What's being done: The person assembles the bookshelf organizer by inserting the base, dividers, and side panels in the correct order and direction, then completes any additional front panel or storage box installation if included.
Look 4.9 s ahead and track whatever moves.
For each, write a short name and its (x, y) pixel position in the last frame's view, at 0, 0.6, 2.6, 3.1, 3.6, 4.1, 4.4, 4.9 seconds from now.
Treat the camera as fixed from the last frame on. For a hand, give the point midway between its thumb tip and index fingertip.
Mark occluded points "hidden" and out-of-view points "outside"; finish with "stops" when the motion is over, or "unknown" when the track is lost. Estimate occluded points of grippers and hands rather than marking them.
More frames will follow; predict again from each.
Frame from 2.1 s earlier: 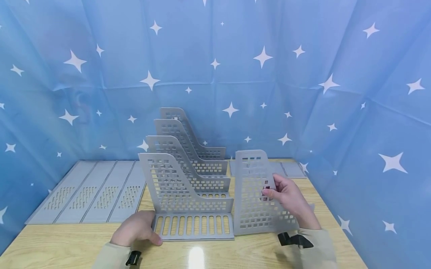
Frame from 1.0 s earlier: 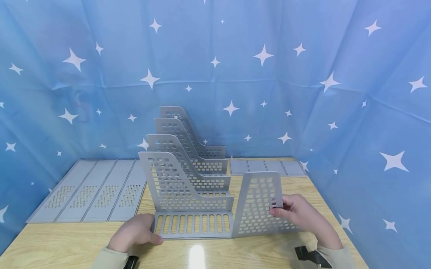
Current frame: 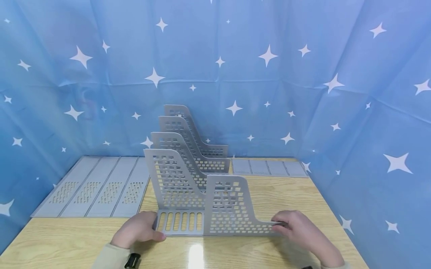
gray file organizer base with dividers: (191, 180) (191, 178) (190, 181) (191, 182) (183, 178) (176, 174) (180, 176) (227, 180)
gray perforated side panel: (233, 212) (194, 213) (175, 215) (175, 216) (165, 218) (156, 219) (169, 225) (223, 232)
right hand: (274, 229) (250, 231) (246, 218) (241, 206) (232, 194) (223, 180) (229, 175) (275, 166)

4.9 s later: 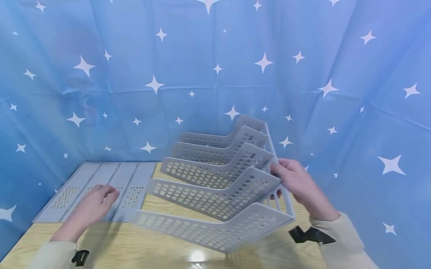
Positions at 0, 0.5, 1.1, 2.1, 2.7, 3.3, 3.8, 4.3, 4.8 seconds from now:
gray file organizer base with dividers: (226, 183) (258, 184) (270, 187) (266, 187) (264, 191) (262, 188) (258, 186) stops
gray perforated side panel: (222, 235) (260, 231) (274, 236) (276, 238) (277, 240) (269, 235) (266, 233) (272, 230) (276, 227)
large gray back panel with vents: (100, 188) (106, 196) (149, 211) (169, 208) (171, 207) (170, 203) (170, 198) stops
left hand: (121, 190) (131, 206) (160, 216) (184, 218) (184, 217) (183, 205) (177, 209) stops
right hand: (273, 168) (306, 169) (312, 169) (307, 163) (303, 167) (299, 165) (298, 162) unknown

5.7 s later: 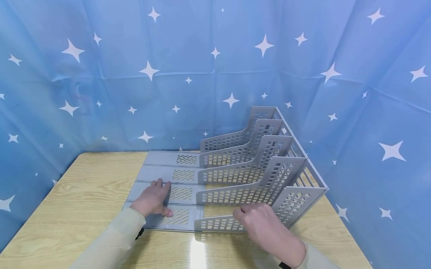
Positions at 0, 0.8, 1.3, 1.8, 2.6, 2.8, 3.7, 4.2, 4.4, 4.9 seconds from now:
gray file organizer base with dividers: (261, 175) (261, 175) (257, 175) (255, 176) (255, 175) (255, 175) (255, 177) (254, 181) stops
gray perforated side panel: (279, 215) (279, 215) (274, 214) (262, 222) (262, 221) (263, 221) (261, 223) (266, 229) stops
large gray back panel with vents: (168, 188) (167, 188) (167, 188) (164, 186) (164, 186) (164, 186) (164, 186) (169, 196) (169, 195) (171, 200)
right hand: (254, 219) (253, 219) (241, 218) (300, 145) (296, 153) (296, 154) (296, 156) (294, 151) (293, 153) (293, 154)

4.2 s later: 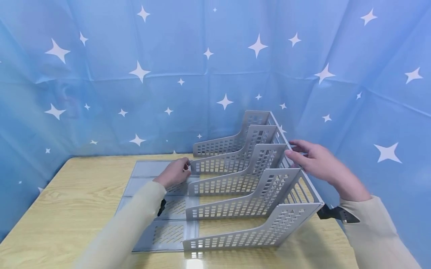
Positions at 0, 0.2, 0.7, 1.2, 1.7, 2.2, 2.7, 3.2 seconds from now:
left hand: (196, 172) (198, 171) (197, 173) (195, 156) (197, 160) (197, 160) (193, 160) unknown

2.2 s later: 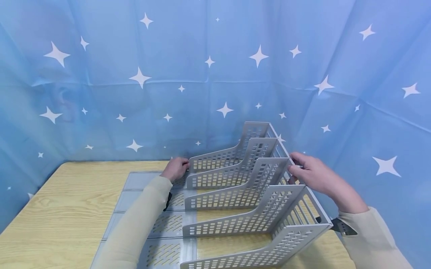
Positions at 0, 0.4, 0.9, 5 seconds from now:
gray file organizer base with dividers: (249, 198) (249, 198) (250, 198) (216, 194)
gray perforated side panel: (267, 255) (267, 254) (269, 255) (222, 247)
large gray back panel with vents: (160, 217) (160, 217) hidden (175, 219)

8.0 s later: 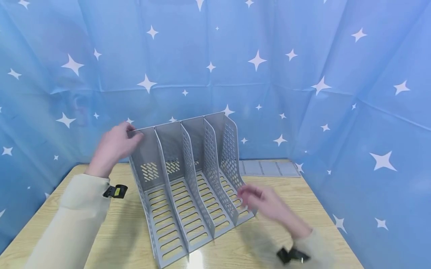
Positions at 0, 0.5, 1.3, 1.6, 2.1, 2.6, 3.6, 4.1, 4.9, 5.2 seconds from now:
gray file organizer base with dividers: (192, 188) (191, 189) (194, 197) (195, 197) (194, 197) (193, 196) (195, 196) (197, 195) (194, 197) (195, 198)
gray perforated side panel: (147, 213) (136, 210) (139, 211) (140, 211) (139, 211) (139, 210) (139, 210) (142, 207) (140, 211) (141, 212)
large gray back panel with vents: (181, 155) (183, 152) (194, 158) (194, 158) (193, 158) (192, 157) (194, 157) stops
left hand: (144, 132) (146, 136) (157, 140) (161, 140) (162, 145) (162, 147) (163, 143) (167, 142) (179, 128) (194, 137)
right hand: (243, 195) (249, 122) (236, 136) (236, 137) (237, 140) (236, 136) (235, 141) (239, 141) (230, 130) (213, 137)

